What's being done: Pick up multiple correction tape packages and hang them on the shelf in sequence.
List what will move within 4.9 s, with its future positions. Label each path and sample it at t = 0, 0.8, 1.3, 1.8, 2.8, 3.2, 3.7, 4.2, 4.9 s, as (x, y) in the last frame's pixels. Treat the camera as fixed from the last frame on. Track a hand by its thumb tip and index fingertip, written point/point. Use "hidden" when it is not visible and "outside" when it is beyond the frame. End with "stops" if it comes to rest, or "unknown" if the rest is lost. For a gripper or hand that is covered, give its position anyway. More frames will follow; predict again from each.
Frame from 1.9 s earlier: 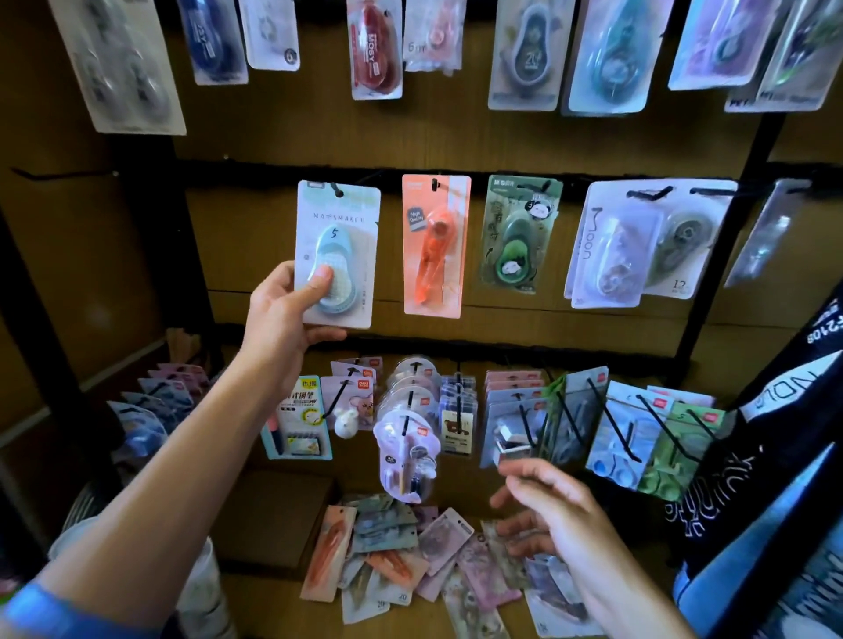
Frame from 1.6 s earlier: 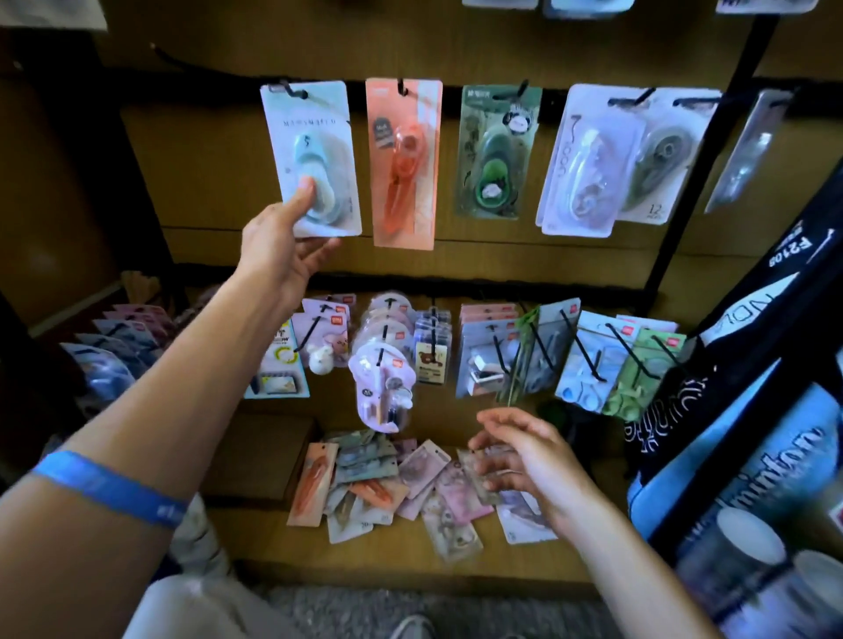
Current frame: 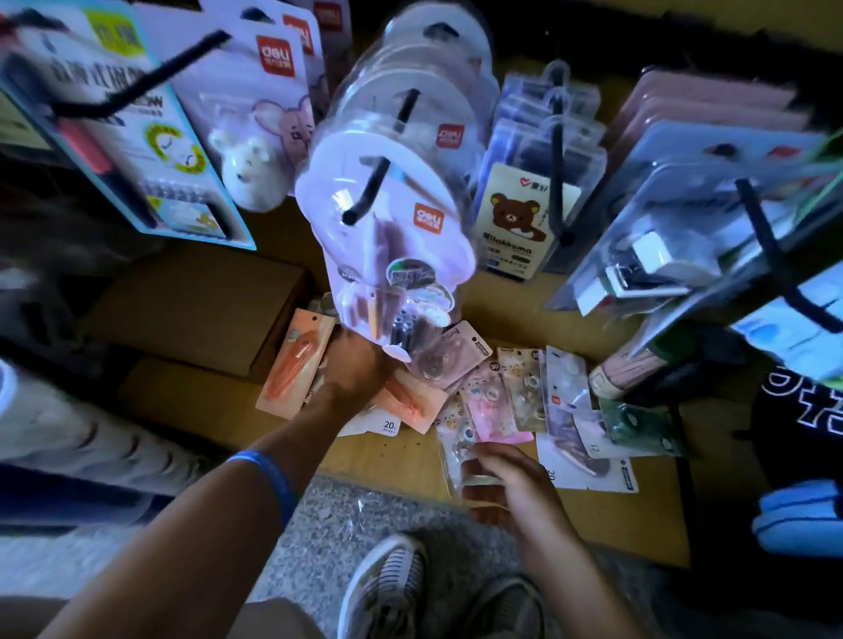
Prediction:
pale blue correction tape pack: hidden (667, 453) (677, 419) (652, 370) (636, 142) (684, 169) (470, 114) (453, 136) (448, 105)
left hand: (395, 349)/(370, 322) (650, 604)/(608, 501) outside/(523, 473) outside/(495, 435) unknown
right hand: (480, 458)/(471, 451) (666, 559)/(614, 475) outside unknown

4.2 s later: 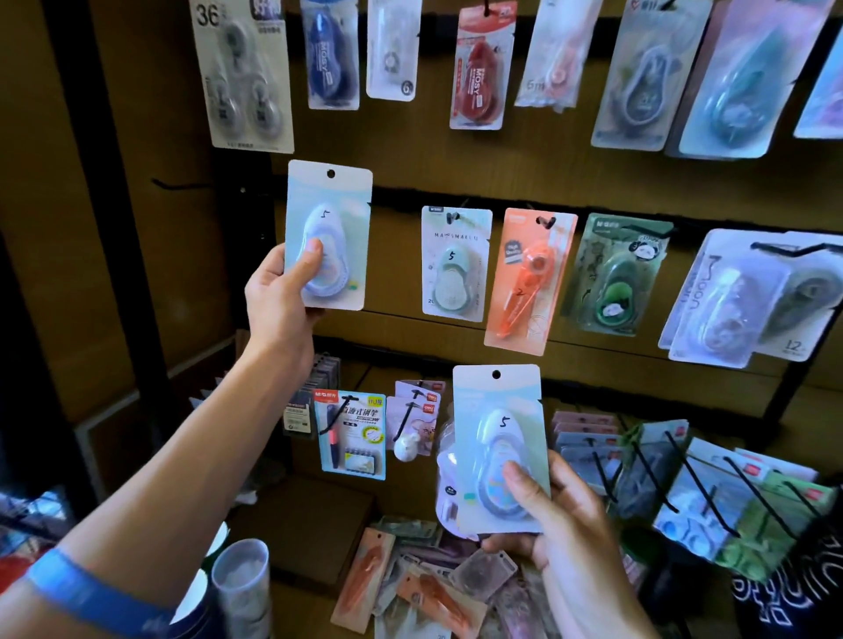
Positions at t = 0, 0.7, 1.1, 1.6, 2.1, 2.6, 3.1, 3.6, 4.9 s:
pale blue correction tape pack: (327, 236) (380, 250) (380, 250) (380, 250) hidden hidden hidden hidden hidden
pale blue correction tape pack: (499, 448) (494, 436) (429, 392) (357, 248) stops
orange correction tape pack: (362, 578) (362, 578) (362, 578) (362, 578) (362, 578) (362, 578) (376, 559) (377, 577) outside
orange correction tape pack: (441, 599) (441, 599) (441, 599) (441, 599) (441, 599) (441, 599) (441, 599) (443, 590) outside
left hand: (322, 244)/(327, 244) (360, 298)/(338, 296) (426, 412)/(431, 401) (344, 246)/(340, 246) (353, 307)/(342, 307) (402, 590)/(404, 578) (382, 605)/(379, 606) (367, 629)/(368, 614) outside
right hand: (501, 478)/(494, 456) (501, 475)/(493, 444) (455, 445)/(449, 431) (446, 485)/(441, 469) (473, 509)/(467, 497) outside outside/(481, 638) (470, 626)/(471, 614) outside

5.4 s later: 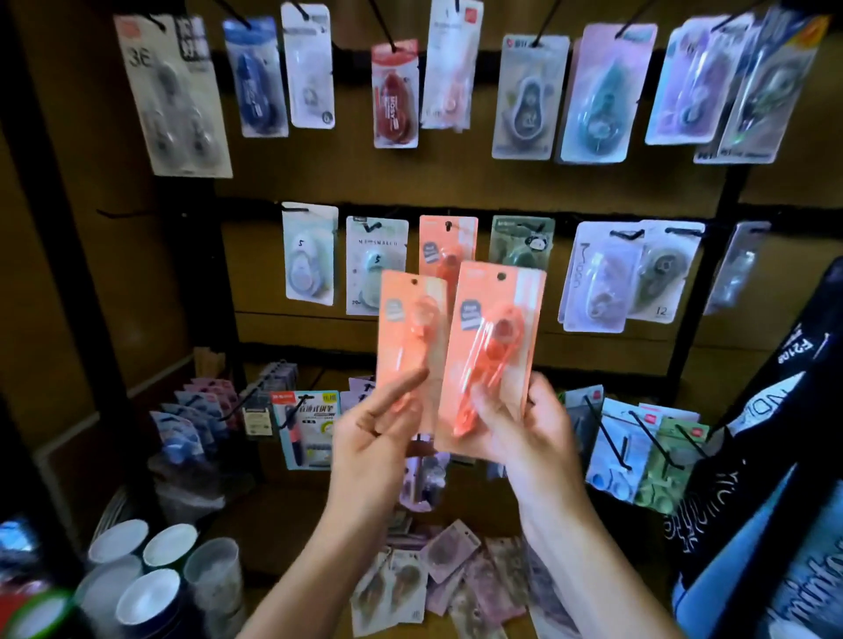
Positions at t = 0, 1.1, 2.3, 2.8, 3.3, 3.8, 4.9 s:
orange correction tape pack: (411, 349) (431, 293) (447, 281) stops
white and beige correction tape pack: (373, 593) (373, 593) (373, 593) (373, 593) (373, 593) (378, 575) (430, 526)
white and beige correction tape pack: (407, 586) (407, 586) (407, 586) (407, 586) (407, 586) (410, 576) (474, 514)
left hand: (417, 404)/(434, 378) (413, 343)/(440, 337) (394, 382)/(400, 360) (382, 577)/(391, 559) (381, 608)/(374, 606) (387, 602)/(366, 605) (442, 520)/(455, 517)
right hand: (474, 390)/(479, 374) (480, 289)/(485, 291) (454, 302)/(455, 305) (495, 538)/(497, 531) (441, 617)/(442, 601) (415, 602)/(413, 591) (477, 545)/(485, 531)

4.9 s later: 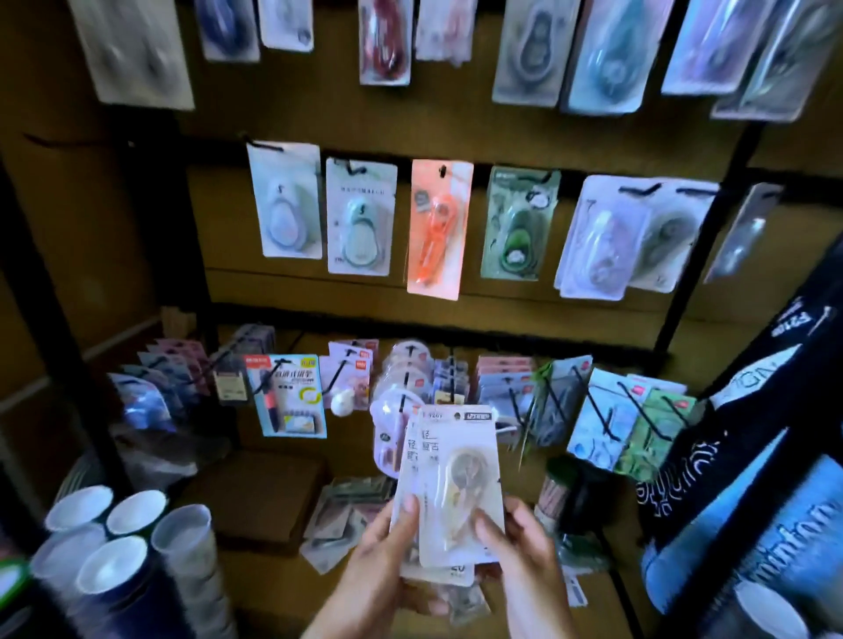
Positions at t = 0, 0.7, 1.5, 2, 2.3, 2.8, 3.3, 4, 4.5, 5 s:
white and beige correction tape pack: (414, 501) (104, 189) (155, 200) (103, 171) stops
white and beige correction tape pack: (460, 485) (348, 326) (297, 319) (254, 290) (139, 231) (121, 201) (120, 196) (109, 204) (133, 211) (184, 208)
left hand: (426, 491)/(439, 487) (140, 221)/(145, 219) (168, 221)/(156, 240) (224, 324)/(243, 324) (156, 293)/(153, 279) (131, 264)/(118, 253) (131, 256)/(114, 239) (124, 264)/(109, 249) (133, 265)/(119, 250) (205, 313)/(211, 311)
right hand: (462, 517)/(470, 502) (365, 359)/(364, 352) (316, 349)/(316, 341) (268, 336)/(267, 321) (249, 341)/(258, 321) (285, 358)/(288, 341) (283, 386)/(286, 370) (270, 406)/(278, 389) (266, 410)/(276, 395) (341, 459)/(343, 448)

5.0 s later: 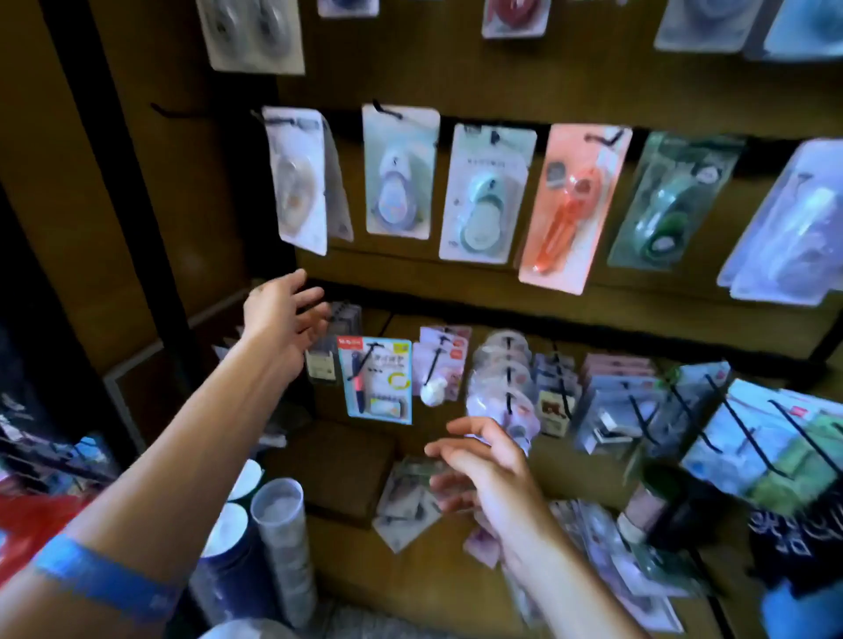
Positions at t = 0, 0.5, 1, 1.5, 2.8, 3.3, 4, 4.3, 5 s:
pink cartoon correction tape pack: hidden (544, 546) (544, 546) (548, 543) (763, 418) (633, 299) (401, 314) (408, 320) (183, 184)
lilac Moon correction tape pack: hidden (519, 504) (518, 493) (516, 495) (746, 524) (674, 379) (524, 335) (520, 340) (483, 380)
left hand: (310, 293)/(315, 291) (484, 590)/(485, 578) (513, 524)/(507, 517) (516, 516)/(502, 510) (728, 531)/(735, 515) (680, 409)/(663, 391) (412, 358)/(416, 336) (398, 356)/(372, 328) (159, 210)/(154, 207)
right hand: (450, 462)/(452, 451) (574, 605)/(573, 599) (573, 575)/(570, 571) (561, 566)/(573, 556) (738, 528)/(724, 472) (733, 428)/(721, 368) (507, 367)/(506, 347) (516, 372)/(515, 354) (482, 418)/(484, 390)

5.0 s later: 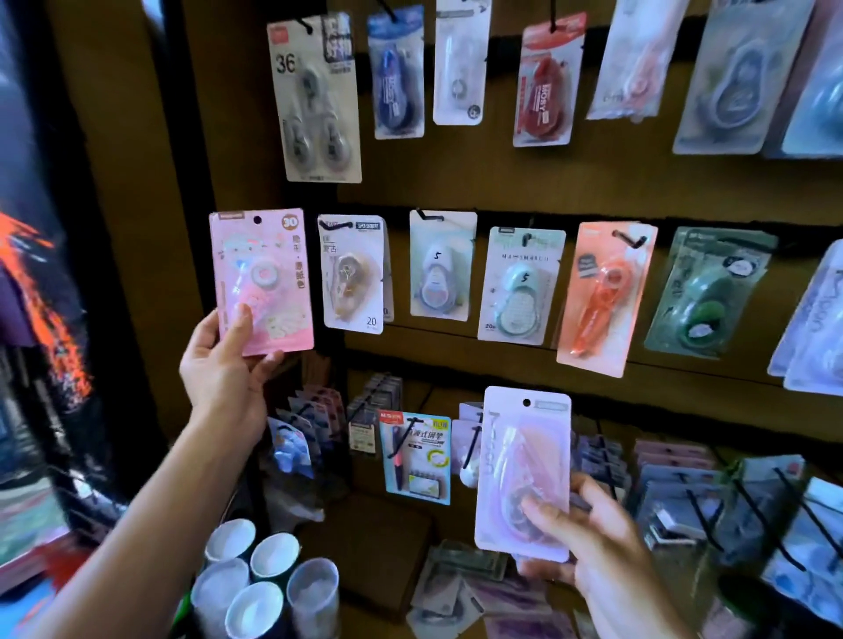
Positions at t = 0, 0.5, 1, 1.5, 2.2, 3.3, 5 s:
pink cartoon correction tape pack: (262, 282) (243, 275) (259, 283) (233, 282) (236, 276) hidden hidden
lilac Moon correction tape pack: (523, 473) (515, 482) (515, 483) (506, 490) (515, 488) hidden hidden
left hand: (243, 306)/(239, 303) (217, 293)/(214, 290) (230, 300)/(230, 294) (203, 296)/(208, 291) (208, 291)/(208, 290) unknown
right hand: (523, 512)/(525, 481) (507, 533)/(507, 490) (503, 540)/(504, 488) (496, 531)/(500, 494) (498, 564)/(504, 506) unknown

